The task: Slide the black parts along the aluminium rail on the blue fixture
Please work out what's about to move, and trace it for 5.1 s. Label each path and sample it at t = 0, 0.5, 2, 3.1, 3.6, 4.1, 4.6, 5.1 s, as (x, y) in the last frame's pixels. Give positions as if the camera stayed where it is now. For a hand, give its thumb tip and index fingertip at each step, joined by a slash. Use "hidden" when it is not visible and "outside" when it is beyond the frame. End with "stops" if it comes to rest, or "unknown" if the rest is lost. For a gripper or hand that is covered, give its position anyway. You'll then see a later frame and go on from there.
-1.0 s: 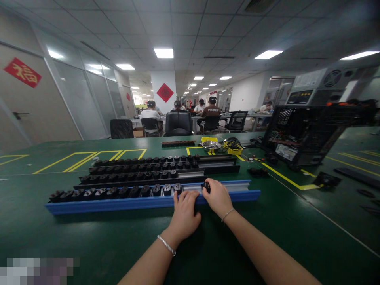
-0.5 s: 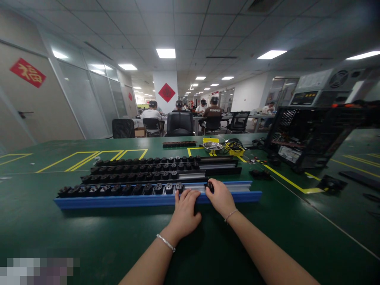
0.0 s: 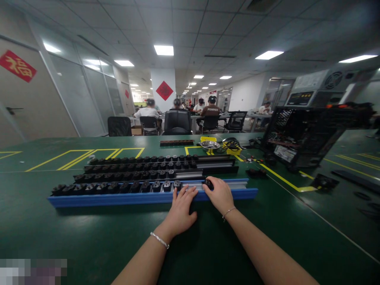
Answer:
black roller part: (209, 184) (212, 183) (215, 184) (219, 183) (222, 182) (224, 182) (227, 182) (231, 181)
right hand: (206, 185)/(206, 181) (210, 185)/(209, 182) (211, 184)/(211, 181) (217, 184)/(218, 178) (219, 184)/(220, 178) (222, 183)/(222, 178) (225, 184)/(225, 178) (228, 183)/(227, 178)

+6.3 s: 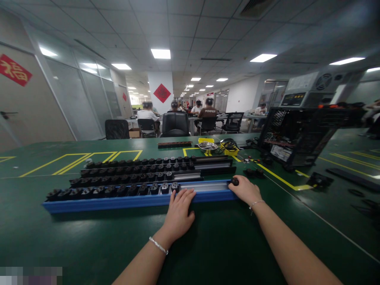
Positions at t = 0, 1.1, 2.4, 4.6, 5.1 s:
black roller part: (235, 181) (239, 180) (244, 179) (266, 175) (266, 175)
left hand: (188, 212)/(196, 193) (189, 212)/(197, 193) (188, 212)/(197, 193) (180, 206)/(181, 188) (182, 207)/(181, 189)
right hand: (231, 183)/(233, 178) (234, 182)/(238, 178) (241, 182)/(241, 177) (274, 176)/(276, 171) (224, 187)/(220, 181)

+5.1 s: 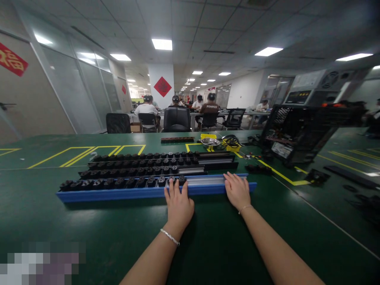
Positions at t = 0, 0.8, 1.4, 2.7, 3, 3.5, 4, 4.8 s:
black roller part: (182, 180) (187, 180) (192, 180) (201, 179) (202, 179) (206, 179) (210, 179) (214, 177)
right hand: (227, 181)/(223, 175) (225, 182)/(222, 178) (200, 185)/(199, 176) (200, 180)/(200, 174) (200, 180)/(203, 173) (203, 180)/(206, 175) (208, 179)/(209, 176) (213, 180)/(215, 174)

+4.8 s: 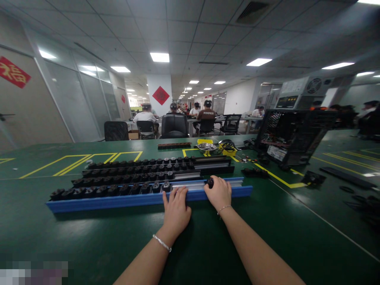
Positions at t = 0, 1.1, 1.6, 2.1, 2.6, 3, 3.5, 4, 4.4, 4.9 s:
black roller part: (210, 182) (213, 182) (213, 181) (216, 181) (219, 181) (221, 181) (225, 180) (229, 180) (232, 180) (235, 181)
right hand: (208, 184)/(210, 178) (210, 183)/(212, 177) (212, 183)/(213, 177) (215, 183)/(215, 176) (218, 183)/(219, 176) (219, 182)/(219, 177) (222, 182)/(225, 177) (226, 182)/(228, 174) (229, 182)/(230, 176) (232, 182)/(235, 177)

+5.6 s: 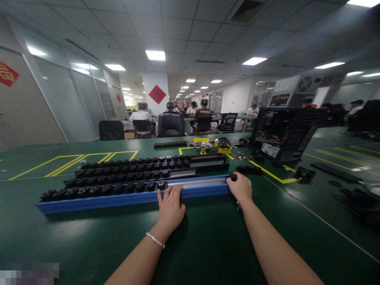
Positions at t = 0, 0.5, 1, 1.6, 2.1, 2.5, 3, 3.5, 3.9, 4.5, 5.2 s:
black roller part: (233, 177) (237, 176) (239, 177) (243, 176) (268, 174) (276, 174) (267, 170) (262, 166) stops
black roller part: (161, 184) (161, 184) (161, 184) (161, 184) (161, 184) (161, 184) (161, 184) (161, 184) (161, 184) (166, 184) (169, 183)
left hand: (179, 204)/(183, 187) (179, 203)/(183, 187) (179, 204)/(183, 187) (179, 204)/(183, 187) (178, 204)/(183, 188) (177, 203)/(182, 190) (176, 204)/(180, 190) (175, 203)/(180, 190) (172, 193)/(168, 183) (173, 195)/(170, 186) (173, 197)/(174, 186)
right hand: (230, 178)/(233, 174) (234, 178)/(236, 173) (235, 178)/(237, 173) (239, 177)/(241, 173) (262, 175)/(270, 173) (271, 174)/(276, 174) (265, 173)/(268, 169) (260, 171)/(265, 165) (268, 176)/(270, 172) (234, 180)/(234, 177) (234, 181)/(233, 178)

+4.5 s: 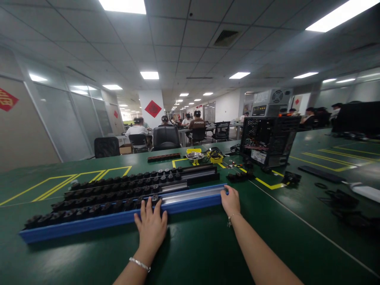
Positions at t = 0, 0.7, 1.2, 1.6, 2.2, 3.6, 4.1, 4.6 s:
black roller part: (155, 199) (159, 198) (160, 199) (162, 199) (165, 199) (172, 197) (175, 197) (179, 196)
left hand: (162, 211)/(160, 202) (163, 213)/(164, 201) (164, 213)/(164, 201) (164, 214)/(164, 203) (163, 216)/(163, 203) (168, 218)/(170, 203) stops
right hand: (224, 190)/(224, 187) (224, 191)/(224, 187) (207, 194)/(203, 190) (206, 194)/(202, 191) (206, 194)/(202, 193) (186, 205)/(181, 197) (185, 209)/(178, 200) (191, 208)/(183, 199)

